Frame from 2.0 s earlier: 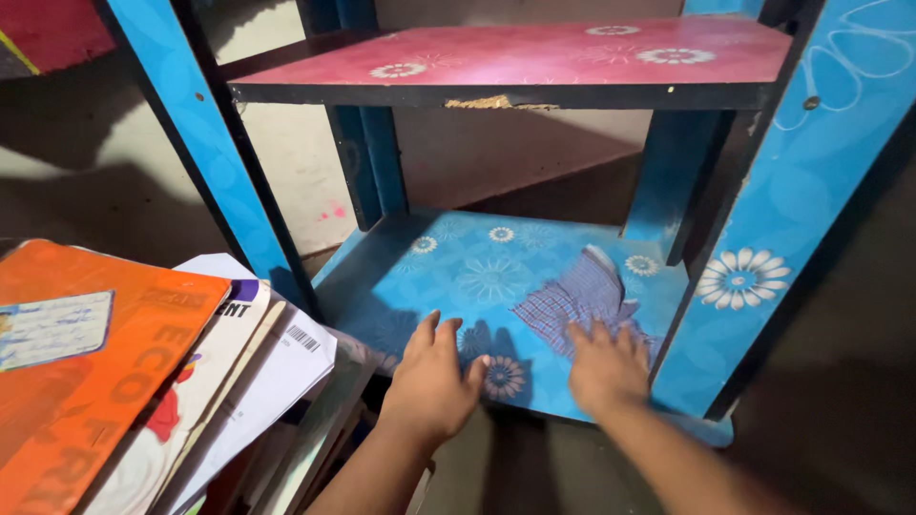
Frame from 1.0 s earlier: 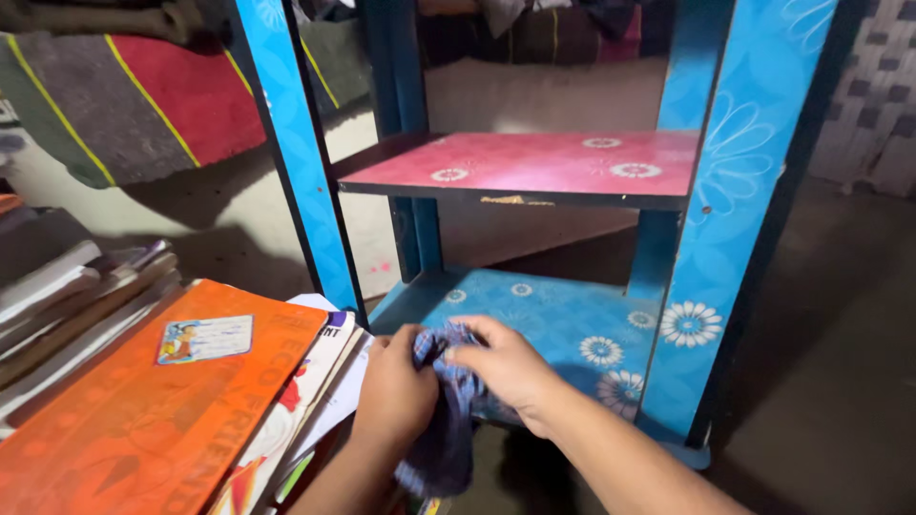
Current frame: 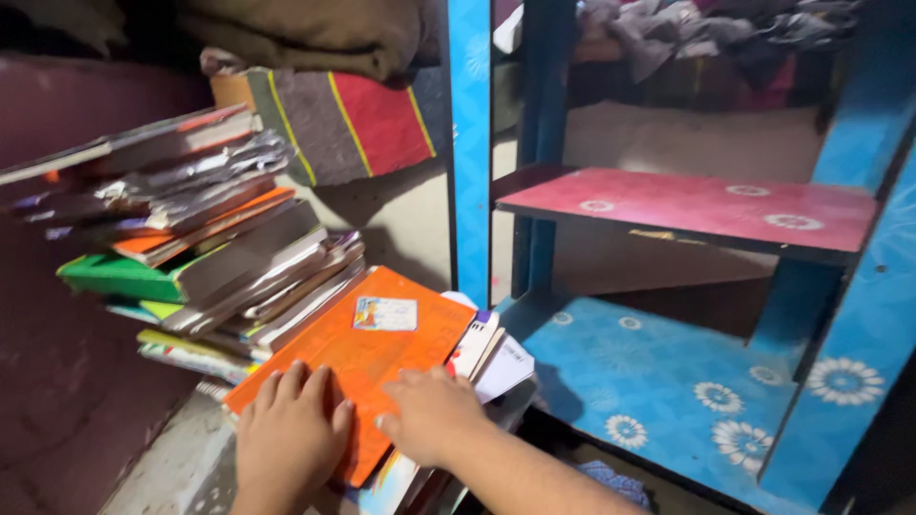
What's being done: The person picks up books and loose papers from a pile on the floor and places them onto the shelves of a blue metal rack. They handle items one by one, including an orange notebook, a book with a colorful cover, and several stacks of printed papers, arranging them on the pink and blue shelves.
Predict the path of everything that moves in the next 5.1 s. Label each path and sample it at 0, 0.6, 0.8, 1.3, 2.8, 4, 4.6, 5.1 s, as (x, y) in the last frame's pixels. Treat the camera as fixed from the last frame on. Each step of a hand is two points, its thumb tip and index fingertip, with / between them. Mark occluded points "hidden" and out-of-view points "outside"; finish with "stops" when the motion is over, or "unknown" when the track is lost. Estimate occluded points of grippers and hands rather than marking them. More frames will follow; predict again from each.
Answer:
orange notebook: (358, 365) (358, 365) (358, 365) (359, 373) (360, 375) (379, 204) (423, 175) (473, 204)
left hand: (346, 404)/(322, 361) (317, 402)/(288, 369) (297, 408)/(226, 391) (281, 408)/(213, 406) (314, 411)/(322, 397) (306, 297)/(316, 281) (306, 221)/(337, 229) (439, 231)/(439, 244)
right hand: (382, 425)/(389, 387) (356, 413)/(384, 392) (352, 412)/(381, 387) (352, 417)/(383, 395) (335, 402)/(363, 372) (431, 181)/(406, 172) (535, 159)/(520, 119) (574, 181)/(558, 159)

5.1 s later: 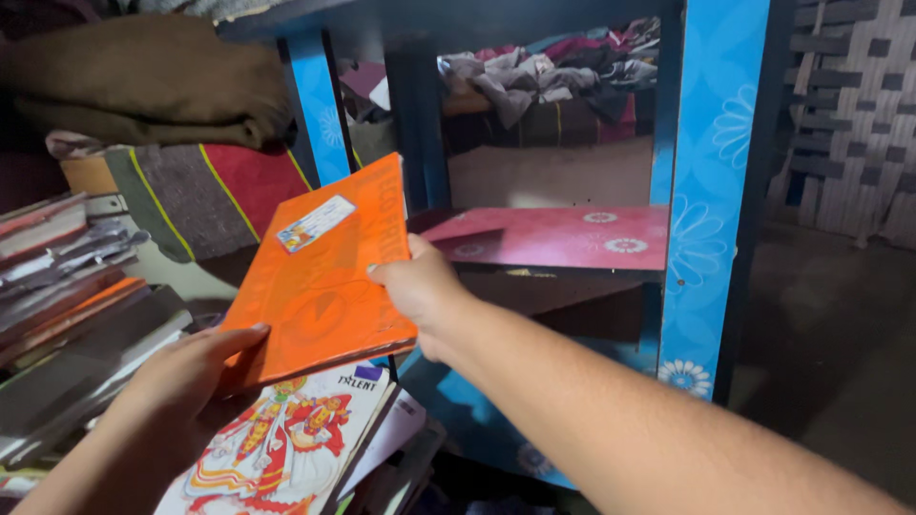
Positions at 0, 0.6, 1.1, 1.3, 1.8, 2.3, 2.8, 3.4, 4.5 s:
orange notebook: (326, 279) (421, 277) (456, 262) (465, 261) (454, 244) (457, 242) (449, 238) (446, 231) (436, 227)
left hand: (257, 328)/(263, 339) (369, 298)/(365, 316) (391, 271)/(393, 278) (398, 287)/(401, 291) (407, 267)/(390, 252) (425, 273)/(407, 258) (403, 271)/(397, 251) (429, 251)/(415, 241) (427, 253)/(414, 244)
right hand: (371, 268)/(360, 247) (467, 259)/(453, 254) (500, 249)/(492, 242) (499, 247)/(499, 236) (469, 284)/(482, 246) (467, 284)/(483, 246) (471, 263)/(484, 245) (461, 257)/(474, 237) (445, 256)/(457, 230)

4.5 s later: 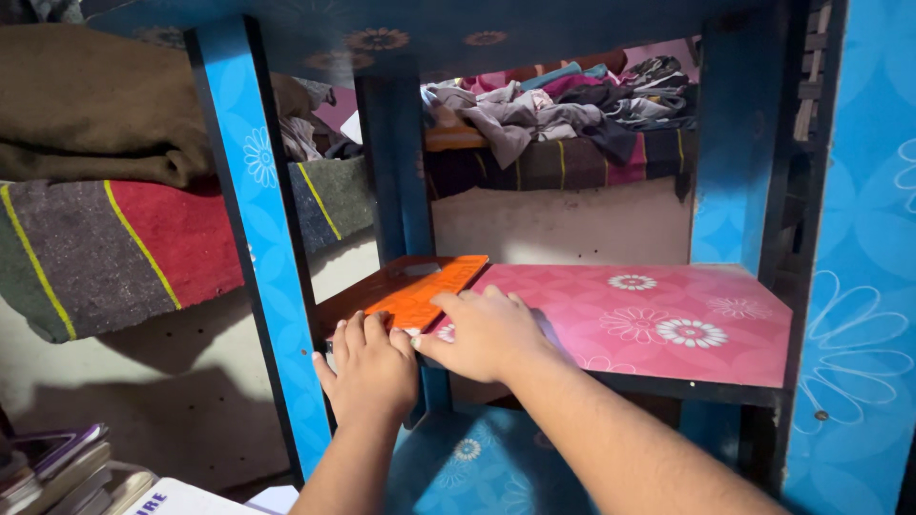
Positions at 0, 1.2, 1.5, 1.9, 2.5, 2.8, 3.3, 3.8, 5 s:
left hand: (395, 331)/(378, 314) (532, 367)/(542, 330) (501, 400)/(511, 339) (429, 389)/(405, 322) (408, 345)/(392, 315) (404, 347)/(394, 329) (428, 319)/(388, 307) (420, 325)/(394, 325) outside
right hand: (419, 343)/(440, 299) (569, 358)/(569, 324) (545, 378)/(552, 326) (430, 389)/(419, 299) (423, 392)/(430, 309) (425, 393)/(430, 308) (429, 396)/(434, 310) (431, 396)/(437, 313) outside

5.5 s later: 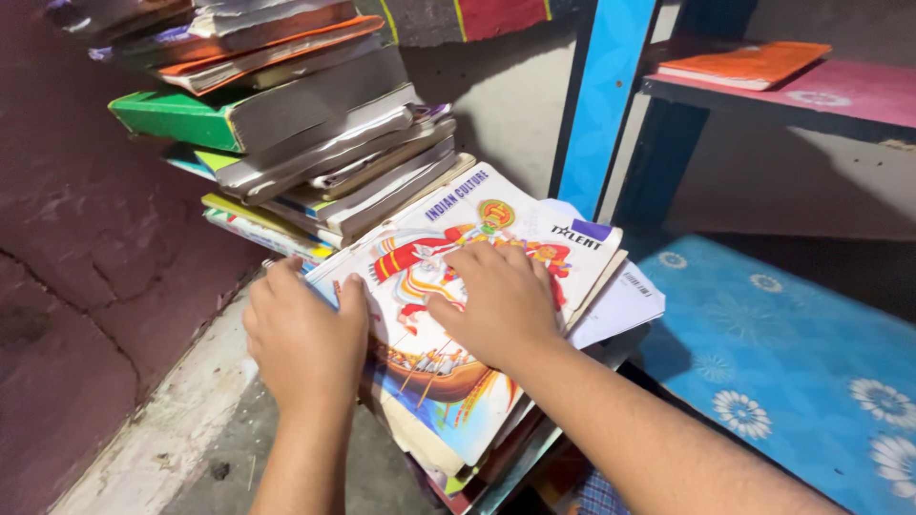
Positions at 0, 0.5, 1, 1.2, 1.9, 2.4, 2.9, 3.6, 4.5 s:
Indian Culture book with colorful cover: (444, 300) (432, 308) (421, 296) (411, 246) (489, 22) outside outside outside outside
left hand: (353, 281)/(295, 264) (356, 276)/(319, 265) (327, 262)/(313, 254) (305, 218)/(295, 201) (259, 44)/(331, 26) (616, 47)/(628, 43) (647, 83)/(649, 82) (812, 59)/(710, 34) (800, 12)/(714, 14)
right hand: (434, 303)/(452, 261) (428, 307)/(445, 263) (435, 286)/(452, 234) (460, 215)/(500, 177) (585, 49)/(557, 45) outside outside outside outside

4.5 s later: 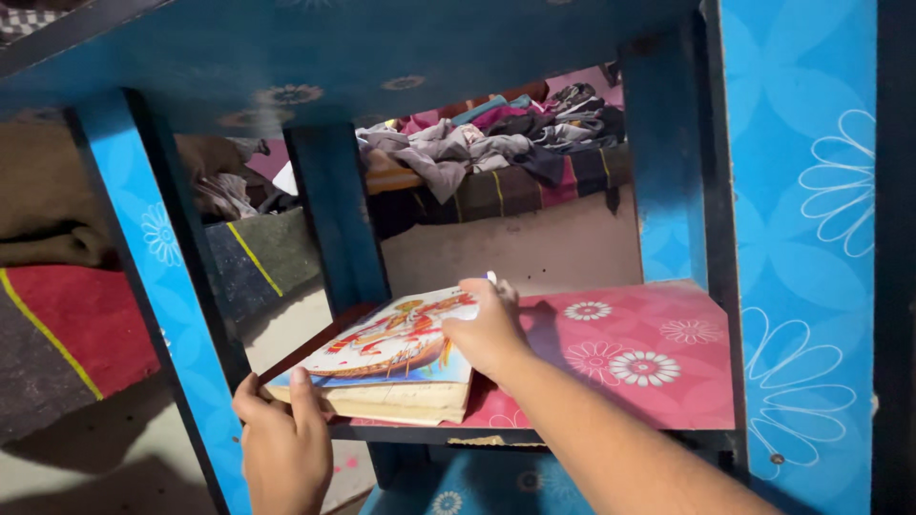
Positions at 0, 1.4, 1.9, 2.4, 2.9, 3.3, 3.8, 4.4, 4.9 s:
Indian Culture book with colorful cover: (389, 348) (379, 347) (369, 349) (364, 339) stops
left hand: (302, 370)/(249, 377) (344, 388)/(269, 377) (366, 396)/(309, 368) (384, 379)/(353, 342) (370, 387)/(356, 350) (251, 409)/(205, 329) outside outside outside
right hand: (448, 327)/(465, 285) (394, 355)/(415, 321) (398, 350)/(409, 318) (391, 359)/(399, 336) (384, 364)/(383, 341) (300, 354)/(263, 280) (53, 511)/outside outside outside

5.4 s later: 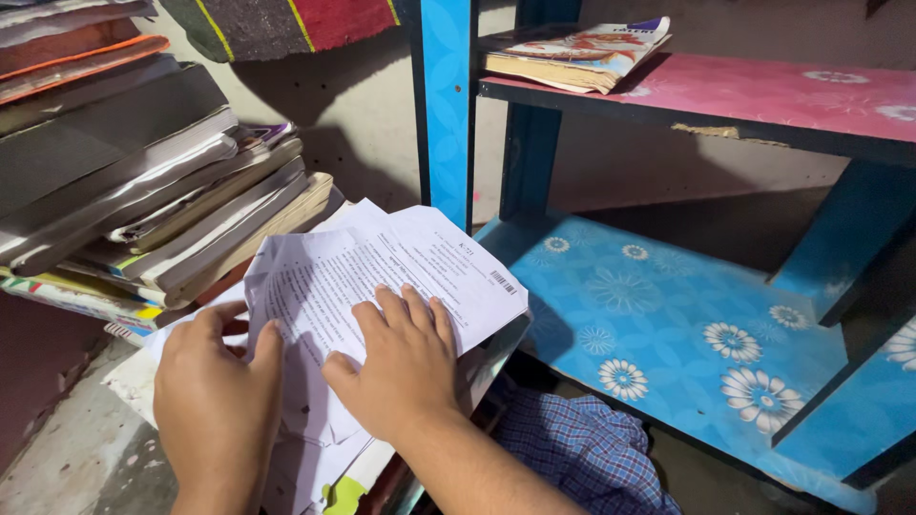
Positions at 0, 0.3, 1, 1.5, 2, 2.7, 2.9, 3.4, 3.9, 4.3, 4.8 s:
stack of white printed papers: (372, 308) (371, 310) (357, 296) (311, 230) (230, 192) outside outside outside outside outside (655, 4)
left hand: (273, 327)/(243, 315) (286, 338)/(252, 331) (296, 336)/(282, 337) (246, 320)/(264, 316) (223, 298)/(201, 254) (184, 166)/(203, 152) (243, 68)/(262, 55) (505, 14)/(500, 37) outside/(602, 8) (647, 41)/(600, 32) (671, 95)/(614, 48)
right hand: (338, 357)/(362, 308) (338, 359)/(364, 309) (331, 358)/(362, 304) (452, 210)/(478, 232) (339, 187)/(335, 180) (345, 52)/(338, 39) outside outside outside (703, 5)/outside (680, 12)/(684, 5)

